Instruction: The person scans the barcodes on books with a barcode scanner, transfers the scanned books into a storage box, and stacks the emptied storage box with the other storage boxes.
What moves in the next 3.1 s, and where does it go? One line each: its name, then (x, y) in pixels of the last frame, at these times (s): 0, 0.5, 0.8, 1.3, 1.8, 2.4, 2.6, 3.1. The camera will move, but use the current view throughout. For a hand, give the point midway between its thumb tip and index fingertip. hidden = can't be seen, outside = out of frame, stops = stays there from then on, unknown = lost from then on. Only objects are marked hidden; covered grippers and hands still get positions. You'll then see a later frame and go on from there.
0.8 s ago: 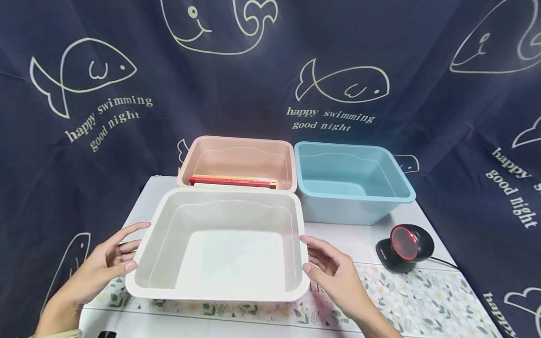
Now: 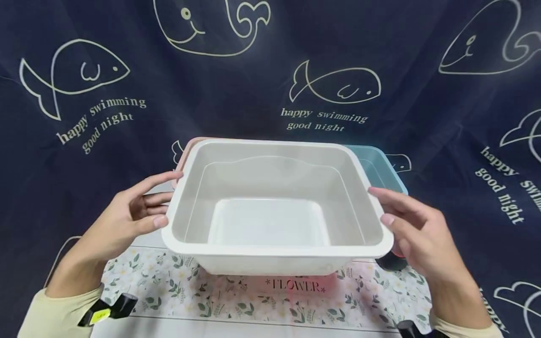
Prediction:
white plastic storage box: (276, 207) (312, 185) (326, 171) (348, 159) (362, 148) (366, 143) (364, 144) (354, 156)
left hand: (178, 198) (220, 173) (245, 160) (279, 142) (300, 128) (307, 121) (306, 125) (302, 142)
right hand: (383, 207) (418, 179) (425, 164) (440, 151) (445, 136) (443, 131) (439, 133) (421, 150)

